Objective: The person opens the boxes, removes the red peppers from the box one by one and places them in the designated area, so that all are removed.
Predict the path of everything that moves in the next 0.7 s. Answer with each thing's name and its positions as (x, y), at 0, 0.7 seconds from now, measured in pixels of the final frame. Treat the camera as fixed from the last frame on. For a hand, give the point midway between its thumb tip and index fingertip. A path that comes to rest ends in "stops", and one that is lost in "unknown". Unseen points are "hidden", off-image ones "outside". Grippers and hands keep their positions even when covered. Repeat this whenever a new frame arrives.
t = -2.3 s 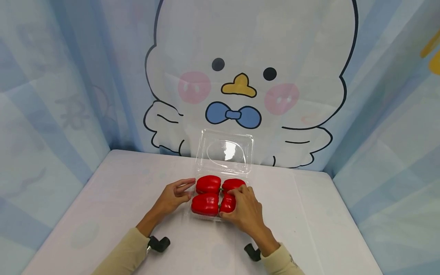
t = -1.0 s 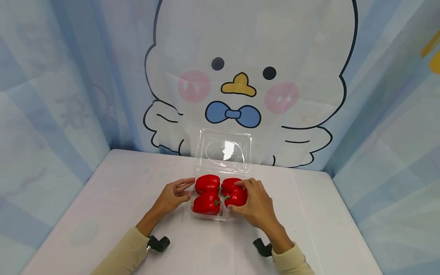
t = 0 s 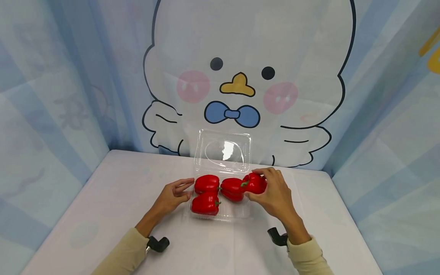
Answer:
red bell pepper: (254, 183) (266, 182)
right hand: (252, 183) (264, 180)

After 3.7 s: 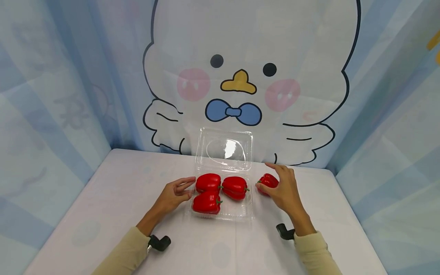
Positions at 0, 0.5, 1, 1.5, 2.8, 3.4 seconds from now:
right hand: (263, 174) (249, 177) (237, 184) (232, 185) stops

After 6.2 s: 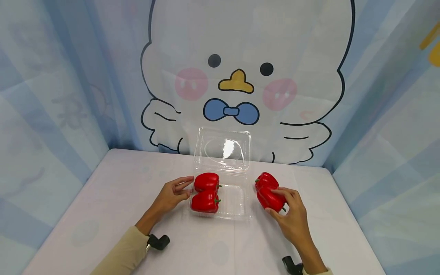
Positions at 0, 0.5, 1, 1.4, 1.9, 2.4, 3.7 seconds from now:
right hand: (270, 199) (270, 204) (268, 203) (268, 203) (268, 203) (263, 198) (221, 198)

